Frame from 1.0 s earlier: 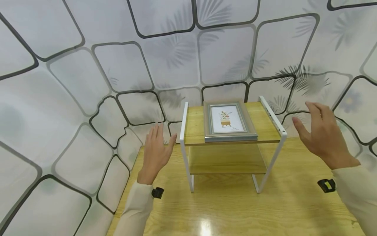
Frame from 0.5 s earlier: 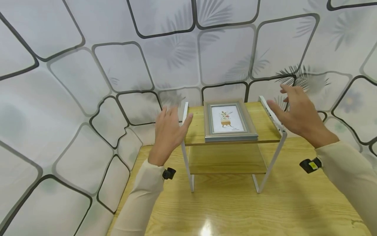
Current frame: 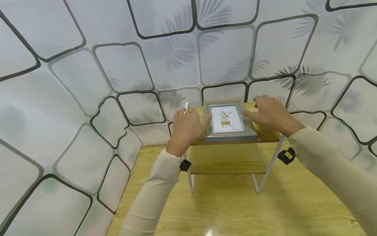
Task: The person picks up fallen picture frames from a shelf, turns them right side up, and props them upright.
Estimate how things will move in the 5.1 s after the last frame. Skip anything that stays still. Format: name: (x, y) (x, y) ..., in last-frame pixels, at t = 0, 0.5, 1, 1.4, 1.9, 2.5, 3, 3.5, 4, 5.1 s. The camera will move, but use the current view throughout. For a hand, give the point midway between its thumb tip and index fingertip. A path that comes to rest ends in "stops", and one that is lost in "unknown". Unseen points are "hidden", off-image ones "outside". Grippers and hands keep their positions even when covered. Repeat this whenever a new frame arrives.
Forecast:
gray picture frame with plant illustration: (229, 121) (228, 120) (228, 120) (228, 115) (228, 109) (229, 101) (229, 95) (231, 93) stops
left hand: (204, 119) (207, 125) (206, 124) (207, 121) (208, 117) (208, 110) (208, 102) (207, 103) (207, 105) (210, 106)
right hand: (247, 108) (244, 121) (244, 119) (244, 115) (244, 107) (248, 99) (250, 95) (251, 94) (252, 97) (214, 70)

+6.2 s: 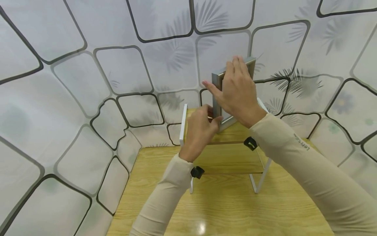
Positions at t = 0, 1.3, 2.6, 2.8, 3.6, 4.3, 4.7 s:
gray picture frame with plant illustration: (232, 95) (235, 98) (240, 99) (240, 99) (229, 99) (224, 102) (223, 98)
left hand: (219, 116) (222, 121) (233, 124) (229, 124) (212, 123) (207, 124) (218, 119)
right hand: (216, 73) (229, 70) (235, 69) (233, 69) (213, 75) (204, 79) (215, 62)

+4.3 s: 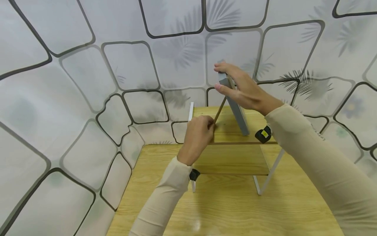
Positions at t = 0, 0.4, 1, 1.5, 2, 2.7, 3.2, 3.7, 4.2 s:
left hand: (215, 124) (228, 119) (241, 123) (242, 121) (236, 122) (226, 119) (220, 116) (218, 114) (218, 113)
right hand: (215, 78) (227, 60) (220, 61) (222, 61) (229, 62) (238, 62) (247, 62) (252, 62) (254, 63)

